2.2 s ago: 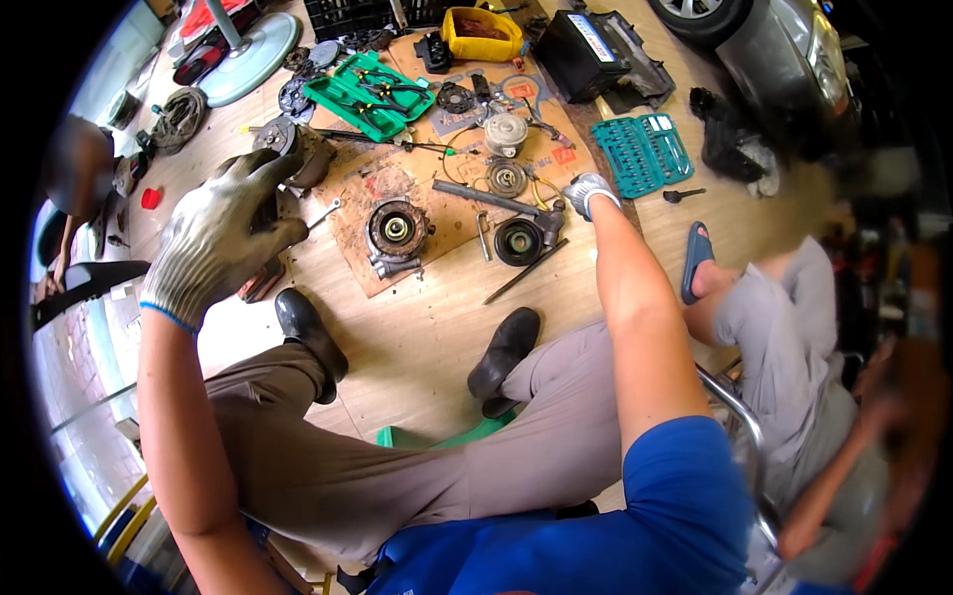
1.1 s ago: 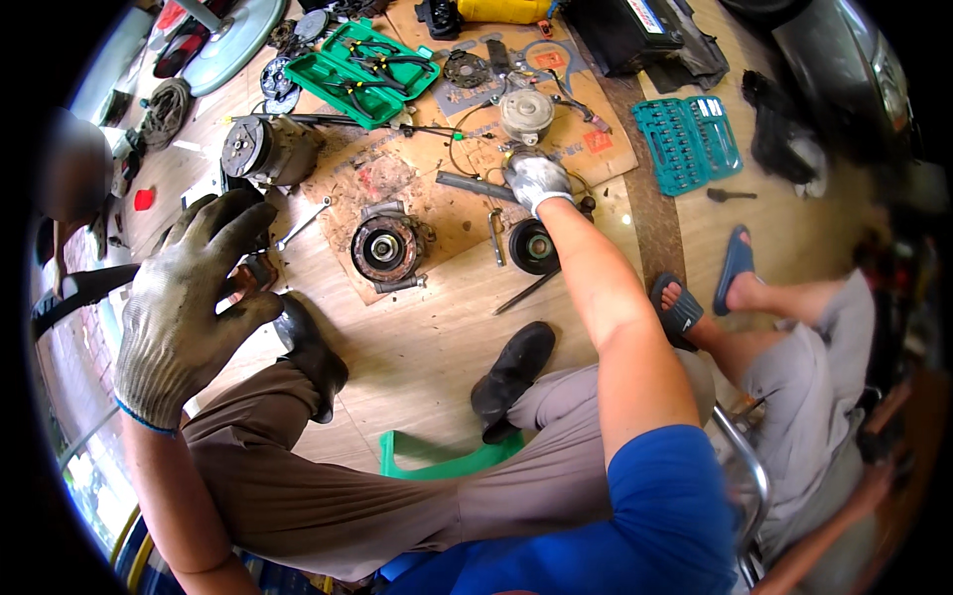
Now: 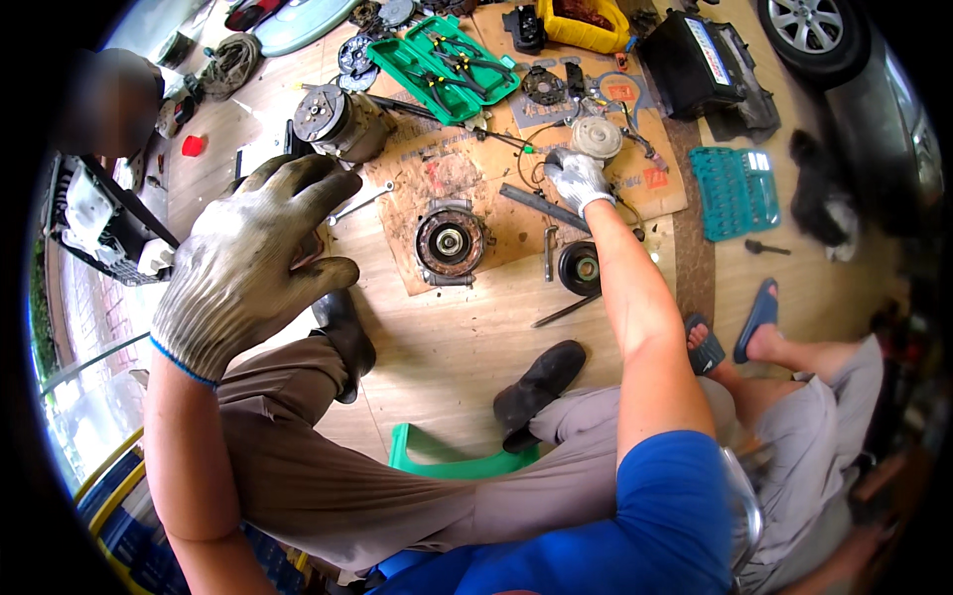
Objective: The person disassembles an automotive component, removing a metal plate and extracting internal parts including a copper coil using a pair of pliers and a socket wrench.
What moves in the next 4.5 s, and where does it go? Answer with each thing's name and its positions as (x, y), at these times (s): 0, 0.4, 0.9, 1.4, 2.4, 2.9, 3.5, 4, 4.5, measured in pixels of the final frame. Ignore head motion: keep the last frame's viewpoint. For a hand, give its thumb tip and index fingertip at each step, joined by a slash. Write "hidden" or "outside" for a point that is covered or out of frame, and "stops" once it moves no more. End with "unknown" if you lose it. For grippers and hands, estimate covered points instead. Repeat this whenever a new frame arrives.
black-handled snap ring pliers with yellow bands: (468, 61) (468, 61) (468, 61) (468, 61) (488, 397) (467, 454) (463, 431) (451, 442) (554, 359)
left hand: (330, 262)/(345, 176) (398, 206)/(373, 131) (253, 236)/(259, 228) (234, 339)/(228, 272) (445, 323)/(471, 287) (418, 280)/(484, 255) (318, 189)/(398, 227) (335, 198)/(407, 222) (469, 446)/(525, 316)
right hand: (545, 163)/(549, 161) (413, 145)/(414, 140) (431, 160)/(447, 138) (494, 100)/(503, 101) (519, 401)/(493, 393) (481, 436)/(430, 384) (480, 408)/(395, 410) (460, 445)/(422, 430) (490, 409)/(476, 352)

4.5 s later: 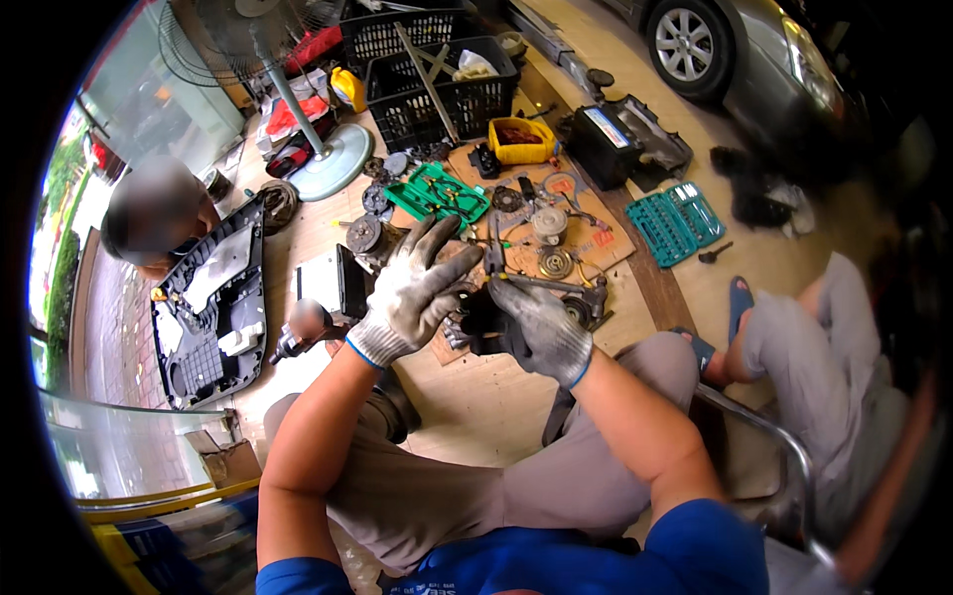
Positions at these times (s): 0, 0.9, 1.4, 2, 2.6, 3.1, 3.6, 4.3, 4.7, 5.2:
black-handled snap ring pliers with yellow bands: (496, 272) (525, 257) (505, 275) (478, 326) stops
metal snap ring: hidden (483, 286) (459, 270) (439, 269) (444, 277) stops
left hand: (462, 297)/(474, 247) (463, 306)/(468, 290) (453, 277)/(455, 276) (429, 266)/(425, 257) (431, 276)/(428, 273) stops
right hand: (483, 328)/(471, 300) (504, 281)/(491, 281) (486, 303)/(481, 305) (477, 341)/(469, 354) (480, 358)/(469, 365) (479, 351)/(466, 370) (480, 360)/(467, 372) (475, 342)/(464, 363) stops

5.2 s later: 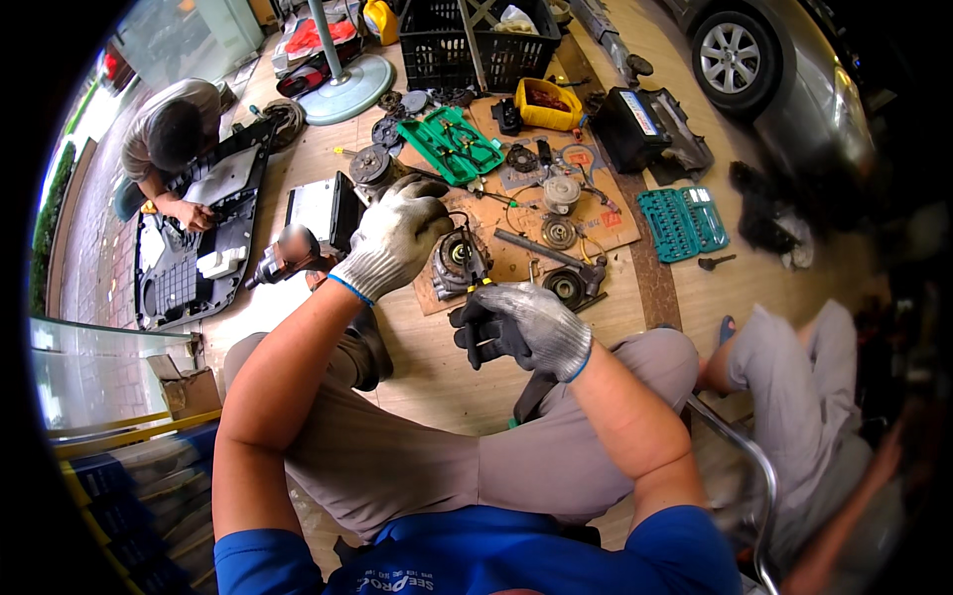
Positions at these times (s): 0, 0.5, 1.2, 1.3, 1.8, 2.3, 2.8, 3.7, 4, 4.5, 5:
black-handled snap ring pliers with yellow bands: (479, 280) (478, 271) (484, 264) (489, 263) (496, 271) (496, 275) (492, 278) (486, 277) (502, 269) (459, 352) (446, 335)
metal snap ring: (454, 226) (452, 223) (452, 203) (451, 194) (457, 211) (461, 213) (464, 211) (467, 208) (445, 249) (417, 302) (396, 299)
left hand: (442, 222)/(437, 218) (441, 222)/(436, 218) (443, 224)/(443, 208) (446, 231)/(445, 214) (451, 250)/(447, 224) (455, 253)/(453, 228) (441, 236)/(456, 213) (449, 224)/(467, 194) (459, 251)/(487, 210) (460, 341)/(463, 334) (445, 334)/(441, 322)
right hand: (480, 299)/(464, 317) (492, 285)/(466, 290) (499, 293)/(480, 276) (501, 307)/(487, 274) (498, 334)/(493, 273) (497, 334)/(482, 290) (494, 329)/(478, 297) (488, 306)/(477, 298) (502, 291)/(491, 289) (470, 350)/(454, 360) (456, 381)/(471, 318)

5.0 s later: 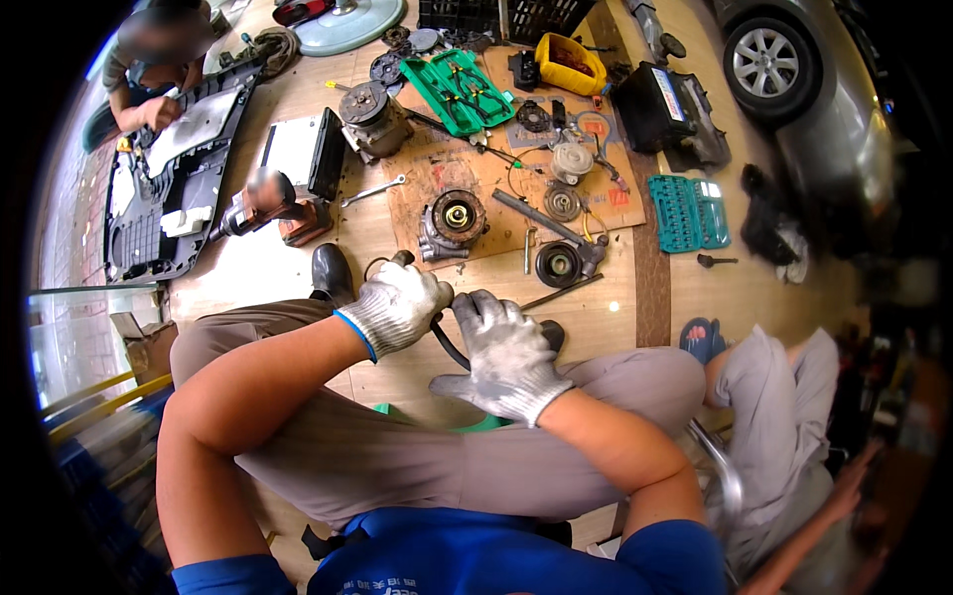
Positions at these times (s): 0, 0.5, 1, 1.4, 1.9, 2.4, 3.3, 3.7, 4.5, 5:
black-handled snap ring pliers with yellow bands: (436, 318) (461, 311) (638, 212) (625, 236) (627, 239) (532, 257) (506, 226) (494, 216) (485, 214) (477, 212)
metal snap ring: (380, 271) (494, 193) (631, 120) (615, 156) (616, 161) (497, 210) (462, 219) stops
left hand: (434, 315)/(430, 299) (440, 305)/(467, 249) (458, 262)/(440, 187) (461, 256)/(439, 188) (459, 242)/(432, 193) (467, 236)/(419, 204) (496, 246)/(445, 203) (495, 240)/(444, 201) (492, 247)/(445, 202) (451, 210)/(445, 206)
right hand: (446, 375)/(468, 302) (487, 326)/(500, 284) (614, 289)/(671, 228) (610, 299)/(655, 238) (606, 311)/(650, 244) (541, 308)/(567, 258) (533, 219)/(535, 213) (515, 213)/(524, 211) (510, 208)/(518, 209) (507, 206)/(511, 209)

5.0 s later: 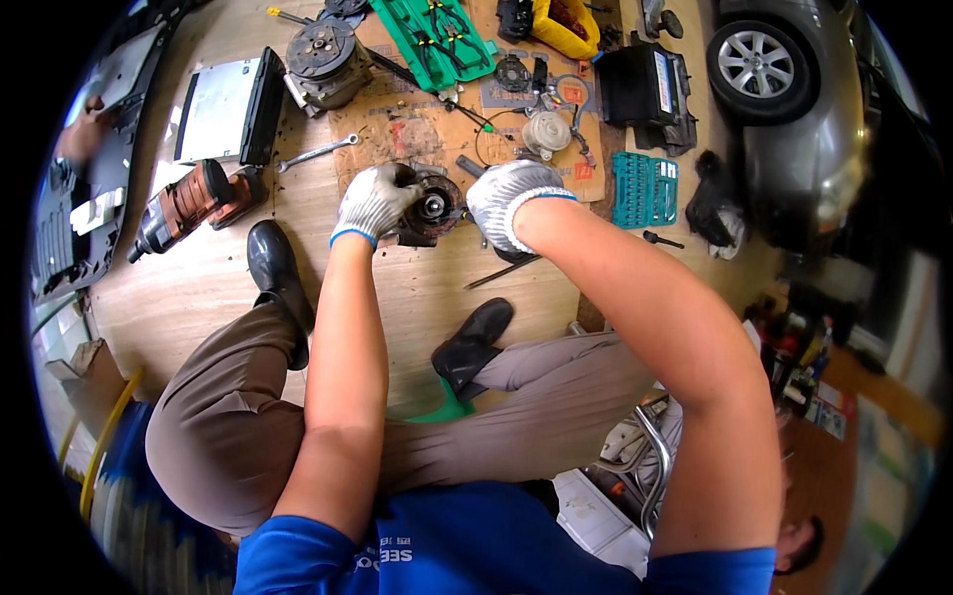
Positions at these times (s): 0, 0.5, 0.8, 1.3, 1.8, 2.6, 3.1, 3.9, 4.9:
long dark metal chisel: (502, 272) (502, 272) (502, 272) (502, 272) (502, 272) (502, 272) (502, 272) (458, 299) (370, 64)
left hand: (418, 190)/(407, 179) (417, 187)/(403, 177) (422, 186)/(412, 175) (422, 187)/(423, 174) (423, 189)/(430, 178) (432, 176)/(419, 162) (403, 290)/(395, 293) (421, 323)/(413, 324) (429, 144)/(423, 119)
right hand: (502, 214)/(501, 210) (506, 205)/(496, 195) (505, 212)/(492, 199) (501, 209)/(491, 198) (509, 209)/(500, 202) (498, 211)/(496, 203) (489, 215)/(484, 201) stops

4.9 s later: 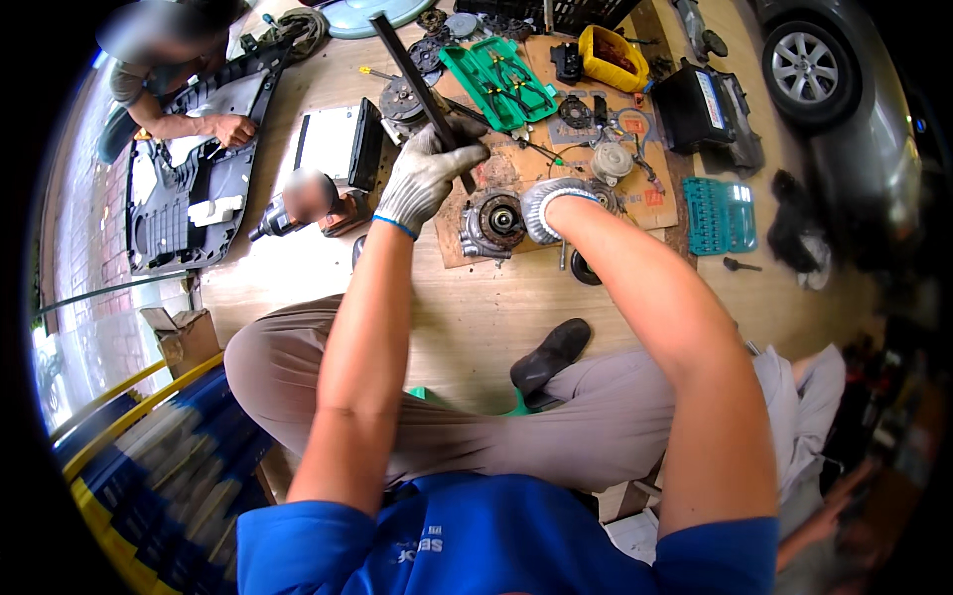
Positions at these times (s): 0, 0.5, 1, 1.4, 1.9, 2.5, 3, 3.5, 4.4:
long dark metal chisel: (424, 101) (455, 112) (462, 132) (465, 140) (461, 158) (462, 171) (465, 182) (484, 176) (492, 165)
left hand: (483, 159)/(479, 143) (500, 174)/(498, 166) (512, 178)/(515, 176) (510, 186)/(516, 182) (506, 201)/(512, 192) (498, 207)/(506, 199) (503, 203)/(505, 196) (509, 192)/(516, 189) (511, 205)/(516, 202)

